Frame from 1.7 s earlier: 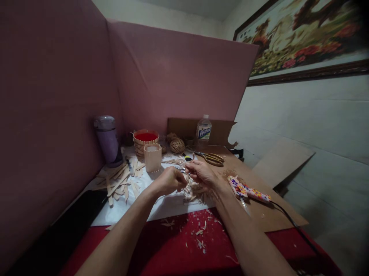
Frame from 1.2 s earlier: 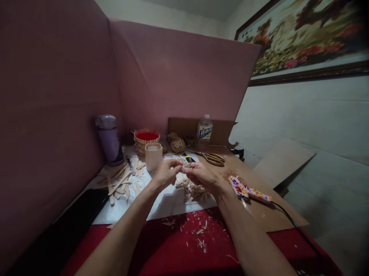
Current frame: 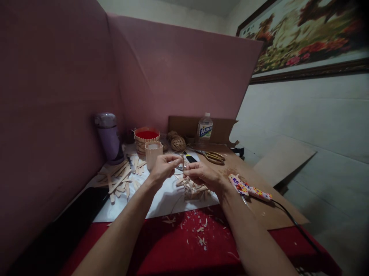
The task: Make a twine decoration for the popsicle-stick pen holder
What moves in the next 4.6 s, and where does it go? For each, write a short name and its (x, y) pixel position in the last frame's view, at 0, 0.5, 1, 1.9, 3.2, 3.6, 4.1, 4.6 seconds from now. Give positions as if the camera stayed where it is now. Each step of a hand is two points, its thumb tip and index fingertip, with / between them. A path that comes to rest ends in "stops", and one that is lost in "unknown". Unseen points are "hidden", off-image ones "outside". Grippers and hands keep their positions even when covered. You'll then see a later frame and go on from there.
short piece of jute twine: (183, 166) (183, 169) (183, 167) (184, 166) (185, 168) (184, 167) (182, 167) (176, 166)
left hand: (185, 160)/(183, 162) (187, 168)/(184, 174) (186, 167)/(181, 171) (186, 167)/(183, 170) (188, 168)/(184, 172) (188, 169)/(181, 174) (183, 169)/(180, 172) (176, 161)/(173, 163)
right hand: (185, 174)/(186, 178) (184, 175)/(188, 178) (185, 172)/(188, 175) (188, 171)/(188, 173) (188, 168)/(189, 173) (187, 170)/(187, 173) (186, 167)/(190, 170) (190, 165)/(192, 174)

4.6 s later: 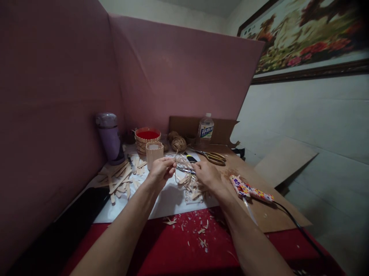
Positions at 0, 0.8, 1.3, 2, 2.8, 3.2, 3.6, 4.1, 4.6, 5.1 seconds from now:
short piece of jute twine: (176, 166) (182, 165) (182, 167) (183, 169) (186, 167) (184, 165) (184, 169) (182, 167) (183, 168) (178, 163)
left hand: (177, 161)/(174, 163) (188, 165)/(183, 170) (185, 165)/(181, 171) (183, 171)/(182, 174) (175, 180)/(179, 179) (180, 165)/(184, 163) (184, 169)/(185, 173) (183, 167)/(181, 171) (184, 168)/(179, 171) (179, 162)/(175, 164)
right hand: (191, 166)/(193, 174) (185, 166)/(185, 171) (183, 168)/(184, 172) (185, 172)/(189, 176) (190, 160)/(194, 162) (184, 166)/(189, 170) (184, 169)/(190, 173) (184, 169)/(185, 174) (186, 169)/(187, 171) (185, 167)/(188, 177)

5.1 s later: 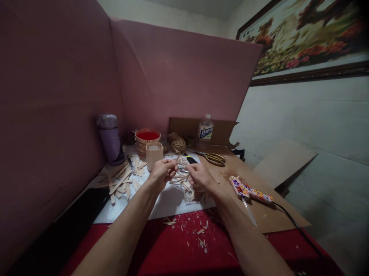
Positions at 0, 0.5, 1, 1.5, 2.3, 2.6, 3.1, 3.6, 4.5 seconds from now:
short piece of jute twine: (178, 164) (183, 166) (186, 170) (184, 171) (185, 168) (187, 170) stops
left hand: (179, 163)/(175, 164) (187, 165)/(183, 170) (187, 169)/(183, 173) (182, 169)/(181, 172) (189, 167)/(189, 169) (189, 171)/(189, 175) (188, 170)/(184, 175) (191, 175)/(184, 178) (190, 171)/(184, 176)
right hand: (185, 167)/(188, 178) (182, 165)/(179, 169) (185, 166)/(191, 173) (185, 171)/(190, 176) (184, 167)/(188, 173) (185, 169)/(189, 176) (185, 164)/(187, 168) (186, 163)/(186, 168) (188, 158)/(187, 168)

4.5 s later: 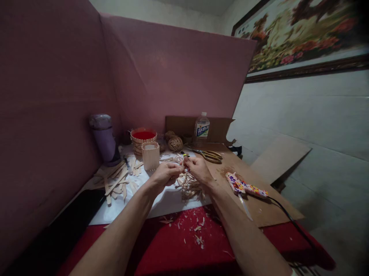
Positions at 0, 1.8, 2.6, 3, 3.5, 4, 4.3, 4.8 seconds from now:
short piece of jute twine: (184, 166) (174, 163) (180, 166) (180, 166) (186, 165) (180, 167) stops
left hand: (186, 170)/(180, 174) (177, 160)/(172, 164) (184, 166)/(179, 170) (178, 166)/(179, 167) (187, 172)/(183, 180) (184, 168)/(182, 173) (184, 168)/(181, 174) (182, 168)/(178, 173)
right hand: (183, 157)/(183, 166) (194, 156)/(192, 163) (181, 167)/(182, 175) (182, 169)/(184, 173) (185, 161)/(188, 165) (181, 169)/(186, 174) (182, 170)/(186, 174) (181, 170)/(183, 175)

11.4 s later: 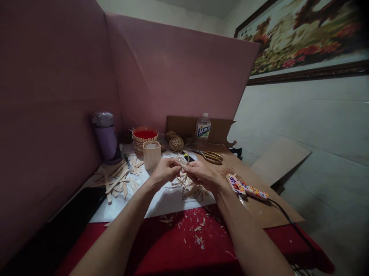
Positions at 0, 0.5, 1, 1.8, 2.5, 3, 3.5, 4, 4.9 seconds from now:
short piece of jute twine: (183, 166) (185, 165) (188, 162) (175, 166) (176, 167) (174, 169) (179, 169) (176, 169) (179, 169)
right hand: (182, 166)/(187, 173) (185, 164)/(188, 170) (186, 162)/(190, 166) (180, 173)/(184, 176) (180, 173)/(186, 178) (179, 176)/(184, 179) (180, 168)/(184, 174) (179, 170)/(182, 176) (181, 168)/(186, 173)

